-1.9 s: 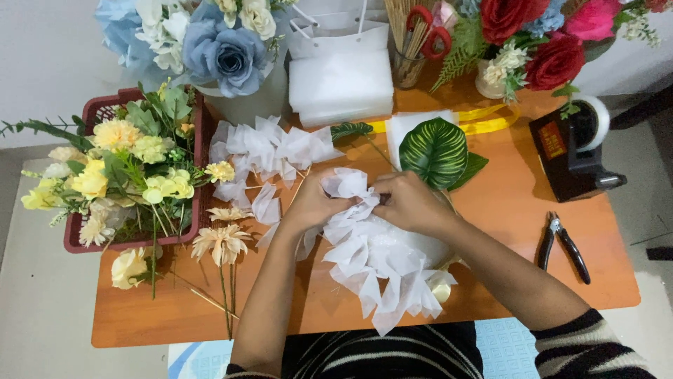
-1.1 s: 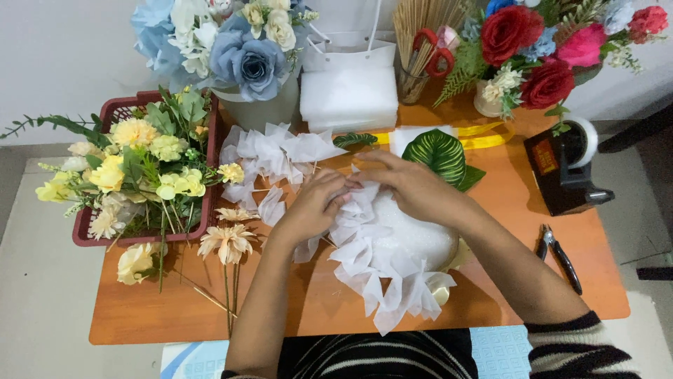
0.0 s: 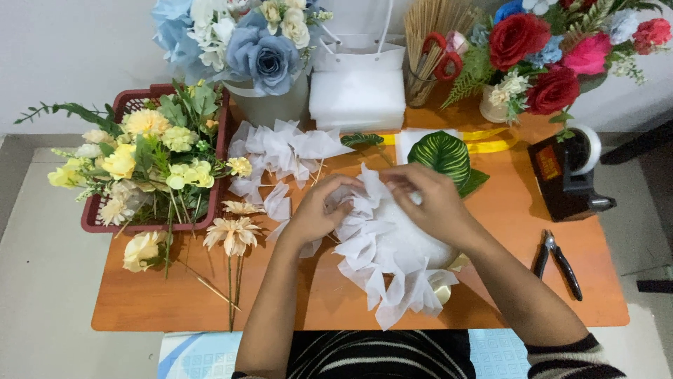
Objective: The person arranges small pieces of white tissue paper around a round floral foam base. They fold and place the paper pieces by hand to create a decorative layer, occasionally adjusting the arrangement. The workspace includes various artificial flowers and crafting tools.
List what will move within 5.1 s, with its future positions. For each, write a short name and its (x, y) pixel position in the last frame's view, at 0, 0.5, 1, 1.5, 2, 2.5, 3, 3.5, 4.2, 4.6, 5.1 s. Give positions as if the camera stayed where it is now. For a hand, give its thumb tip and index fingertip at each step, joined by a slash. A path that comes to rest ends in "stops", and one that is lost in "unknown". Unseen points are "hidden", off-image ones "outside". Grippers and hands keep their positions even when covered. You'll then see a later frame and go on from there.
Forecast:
round foam base with white tissue ruffles: (410, 234) (406, 231) (427, 229) (435, 221) stops
large striped green leaf: (440, 160) (439, 163) (415, 149) stops
white tissue paper pick: (367, 189) (361, 189) (369, 211) (369, 203) stops
left hand: (352, 203)/(362, 187) (339, 197)/(341, 181) (368, 238)/(347, 215) (441, 245)/(419, 250) (410, 285)/(406, 255) (424, 249)/(412, 231) (431, 294)/(437, 257) (437, 295)/(432, 281) (423, 266)/(417, 271) (425, 273)/(413, 234) (418, 281)/(417, 273)
right hand: (390, 188)/(382, 173) (413, 227)/(394, 212) (420, 212)/(407, 213) (436, 295)/(417, 270) (526, 323)/(484, 300) (446, 295)/(429, 258) (447, 290)/(446, 267) (457, 285)/(465, 284) (464, 284)/(465, 285) (457, 282)/(483, 261) (456, 295)/(484, 288)

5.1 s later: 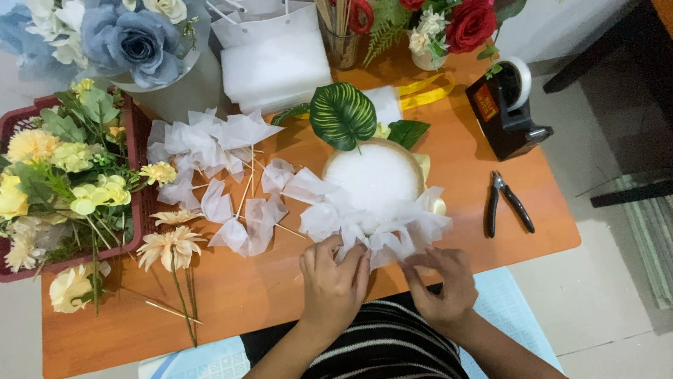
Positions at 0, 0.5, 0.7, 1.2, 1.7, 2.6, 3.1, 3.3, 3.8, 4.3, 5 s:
round foam base with white tissue ruffles: (373, 189) (373, 189) (373, 189) (374, 196) (369, 198) (382, 206) stops
large striped green leaf: (343, 116) (343, 116) (343, 116) (338, 117) (334, 121) (328, 134) stops
white tissue paper pick: (306, 187) (306, 187) (306, 187) (302, 189) (300, 193) (307, 207) (310, 211) (311, 213) (315, 217) stops
white tissue paper pick: (249, 130) (249, 130) (249, 130) (249, 130) (249, 130) (196, 132) (303, 162) (307, 155) (313, 155) (295, 163) (288, 170)
left hand: (366, 255)/(363, 248) (367, 251)/(357, 247) (357, 272)/(354, 251) (345, 233)/(315, 196) (260, 193)/(249, 175) (229, 166)/(223, 152) (312, 193)/(301, 177) (318, 191)/(311, 180) (321, 221)/(321, 204) (331, 227)/(328, 226) (327, 225)/(324, 229)
right hand: (405, 261)/(427, 250) (376, 270)/(379, 257) (446, 257)/(434, 235) (343, 205)/(329, 191) (351, 179)/(328, 157) (365, 228)/(352, 202) (330, 193)/(316, 168) (325, 183)/(317, 175) (332, 186)/(333, 179) (327, 191)/(323, 183) (326, 200)/(325, 200)

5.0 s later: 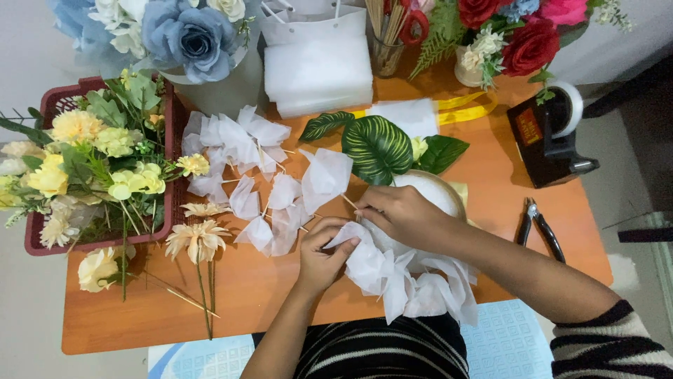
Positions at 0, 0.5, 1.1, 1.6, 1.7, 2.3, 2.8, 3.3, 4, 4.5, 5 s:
white tissue paper pick: (326, 177) (330, 174) (326, 179) (326, 181) (322, 181) (340, 188) (349, 199) (343, 201) (347, 206) stops
left hand: (358, 236)/(353, 239) (358, 235)/(351, 239) (342, 221)/(333, 201) (340, 200)/(333, 211) (335, 200)/(329, 208) (354, 202)/(351, 201) (362, 211)/(359, 206) (349, 212)/(349, 210) (354, 210)/(348, 218) (361, 211)/(355, 214) (359, 215)/(348, 223)

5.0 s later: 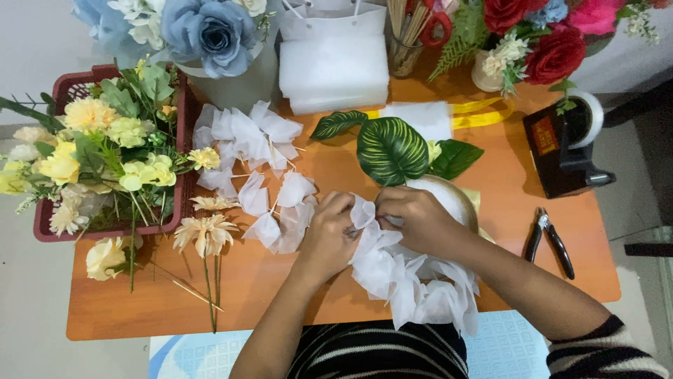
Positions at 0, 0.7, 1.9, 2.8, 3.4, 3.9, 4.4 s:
large striped green leaf: (393, 151) (393, 151) (393, 151) (388, 155) (413, 89) (349, 117) (345, 120)
white tissue paper pick: (363, 213) (348, 210) (362, 224) (357, 226) stops
left hand: (371, 221)/(360, 228) (361, 223)/(360, 222) (337, 228)/(330, 221) (414, 244)/(410, 238) (410, 240)/(405, 249) (421, 235)/(405, 242) (271, 156)/(267, 156)
right hand: (375, 219)/(377, 221) (369, 213)/(355, 212) (395, 269)/(383, 253) (411, 187)/(412, 189) (435, 140)/(434, 139) (377, 133)/(381, 136) (414, 184)/(406, 174)

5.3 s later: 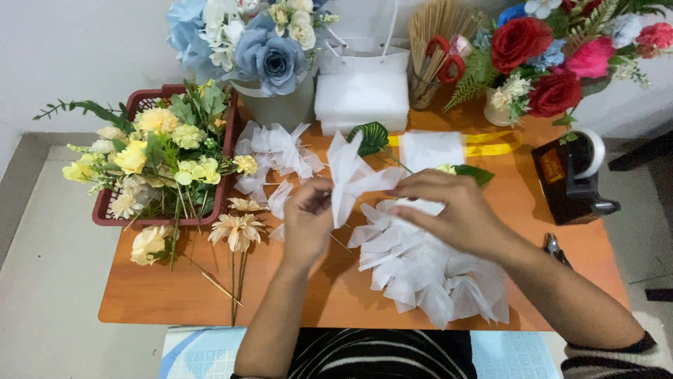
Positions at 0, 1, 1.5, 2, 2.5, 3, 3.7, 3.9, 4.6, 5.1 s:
white tissue paper pick: (354, 177) (395, 205) (407, 188) (405, 169) (383, 178) (380, 182) (387, 176) (385, 180) (399, 182) (401, 187)
left hand: (352, 199)/(344, 189) (384, 216)/(368, 196) (401, 201)/(405, 173) (380, 216)/(357, 188) (359, 200)/(346, 194) (375, 205)/(376, 197) (376, 205)/(377, 201) (374, 207)/(376, 203) (377, 211)/(383, 211) (382, 214)/(386, 215)
right hand: (396, 209)/(391, 196) (412, 217)/(416, 222) (413, 211)/(413, 205) (402, 206)/(399, 195) (390, 215)/(383, 211) (393, 212)/(388, 209) (393, 213)/(389, 213) (396, 216)/(393, 215) (394, 222)/(391, 220) (395, 224)/(392, 223)

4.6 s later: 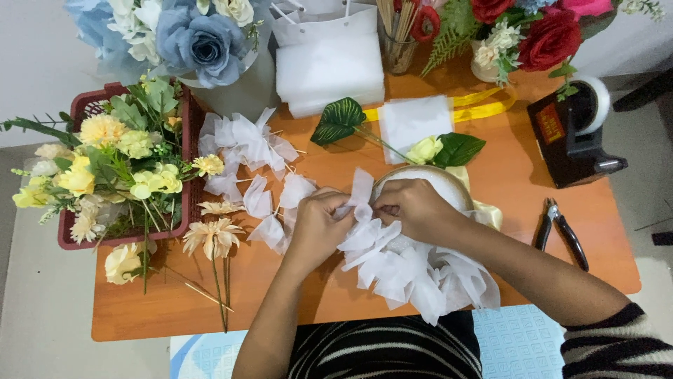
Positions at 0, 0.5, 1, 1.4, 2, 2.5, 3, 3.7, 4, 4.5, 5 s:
white tissue paper pick: (359, 195) (360, 201) (358, 205) (353, 211) (357, 201) stops
white tissue paper pick: (243, 134) (243, 134) (243, 134) (243, 134) (247, 131) (355, 214) (395, 214) (412, 226) (417, 221) (396, 178) (379, 159)
left hand: (355, 207)/(361, 207) (360, 210)/(365, 211) (361, 212)/(361, 212) (351, 213)/(350, 198) (261, 128)/(259, 130) (356, 210)/(357, 176) (378, 299)/(365, 237) (393, 294)/(399, 248) (400, 308)/(411, 261) (358, 202)/(353, 171) (365, 200)/(360, 170)
right hand: (376, 215)/(373, 213) (376, 218)/(373, 217) (380, 218)/(383, 216) (379, 220)/(378, 213) (405, 210)/(396, 196) (372, 198)/(365, 198) (405, 206)/(405, 201) (403, 234)/(414, 234) (411, 243)/(411, 222) (423, 189)/(421, 174) (397, 186)/(393, 176)

